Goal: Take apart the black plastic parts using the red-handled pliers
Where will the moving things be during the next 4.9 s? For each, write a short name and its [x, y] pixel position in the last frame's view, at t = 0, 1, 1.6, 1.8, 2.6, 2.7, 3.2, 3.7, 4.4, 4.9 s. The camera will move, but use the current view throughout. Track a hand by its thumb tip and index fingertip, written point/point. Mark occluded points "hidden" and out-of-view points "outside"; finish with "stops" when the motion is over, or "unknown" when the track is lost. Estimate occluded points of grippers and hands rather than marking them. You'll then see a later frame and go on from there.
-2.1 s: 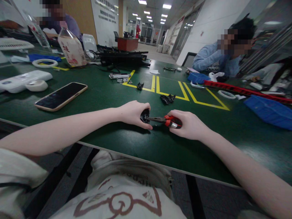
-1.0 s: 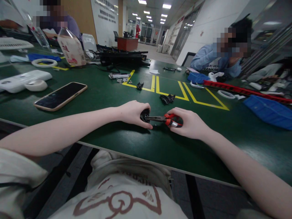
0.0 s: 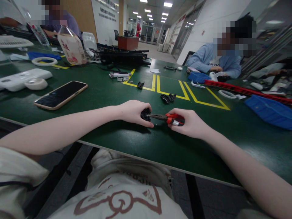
right hand: [169, 126]/[167, 118] [170, 122]/[169, 115] [168, 127]/[169, 122] [170, 126]/[169, 121] [168, 122]/[167, 112] [167, 121]/[166, 112] [166, 122]/[163, 115] [164, 123]/[163, 117] [166, 123]/[166, 118] [168, 121]/[167, 116]

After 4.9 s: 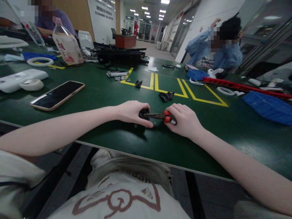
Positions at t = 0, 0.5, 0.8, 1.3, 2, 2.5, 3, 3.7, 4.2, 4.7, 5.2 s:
red-handled pliers: [165, 117] [166, 115] [166, 114] [165, 116] [168, 113] [169, 112] [165, 116] stops
right hand: [166, 119]/[165, 114] [166, 117]/[167, 114] [166, 117]/[167, 114] [166, 118]/[166, 114] [170, 114]/[170, 111] [169, 115]/[170, 111] [166, 119]/[166, 114] [166, 122]/[166, 118] [167, 120]/[167, 117] stops

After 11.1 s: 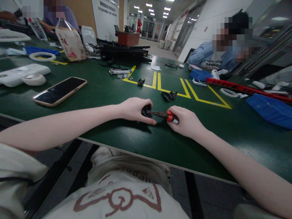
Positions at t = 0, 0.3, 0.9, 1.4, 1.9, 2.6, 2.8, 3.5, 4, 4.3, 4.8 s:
left hand: [155, 123]/[151, 109] [156, 123]/[151, 109] [154, 125]/[152, 108] [152, 127]/[154, 110] [152, 128]/[154, 111] [153, 127]/[155, 111] [152, 126]/[156, 107] [152, 128]/[155, 110] [151, 129]/[155, 110] [152, 129]/[155, 111] [152, 127]/[155, 107]

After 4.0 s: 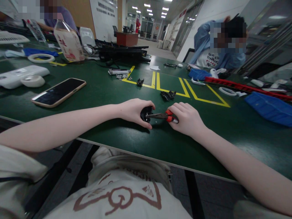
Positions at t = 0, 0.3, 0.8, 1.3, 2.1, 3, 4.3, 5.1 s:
red-handled pliers: [167, 116] [167, 116] [165, 116] [166, 115] [166, 114] [165, 113] [171, 112] [163, 107]
left hand: [150, 128]/[154, 110] [151, 128]/[154, 110] [151, 126]/[154, 107] [154, 123]/[153, 110] [155, 120]/[153, 104] [157, 122]/[154, 108] [159, 123]/[156, 108] [157, 119]/[149, 109]
right hand: [170, 117]/[168, 114] [171, 116]/[169, 113] [168, 119]/[167, 116] [169, 118]/[168, 116] [169, 119]/[169, 116] [164, 117]/[165, 114] [166, 108]/[171, 111] [160, 104]/[160, 106]

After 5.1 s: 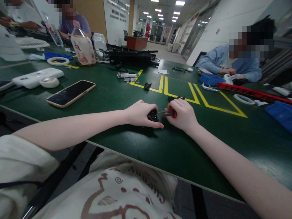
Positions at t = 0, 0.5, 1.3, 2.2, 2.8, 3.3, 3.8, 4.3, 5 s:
red-handled pliers: [170, 113] [166, 115] [167, 115] [165, 113] [164, 113] [165, 113] [165, 113] [165, 114] [163, 115]
left hand: [163, 126]/[155, 115] [163, 128]/[156, 115] [162, 126]/[158, 112] [164, 123]/[158, 110] [163, 123]/[158, 111] [162, 124]/[159, 107] [164, 123]/[158, 113] [161, 125]/[161, 108] [155, 130]/[162, 114]
right hand: [167, 110]/[167, 112] [165, 113]/[166, 114] [165, 113]/[167, 114] [165, 114]/[165, 114] stops

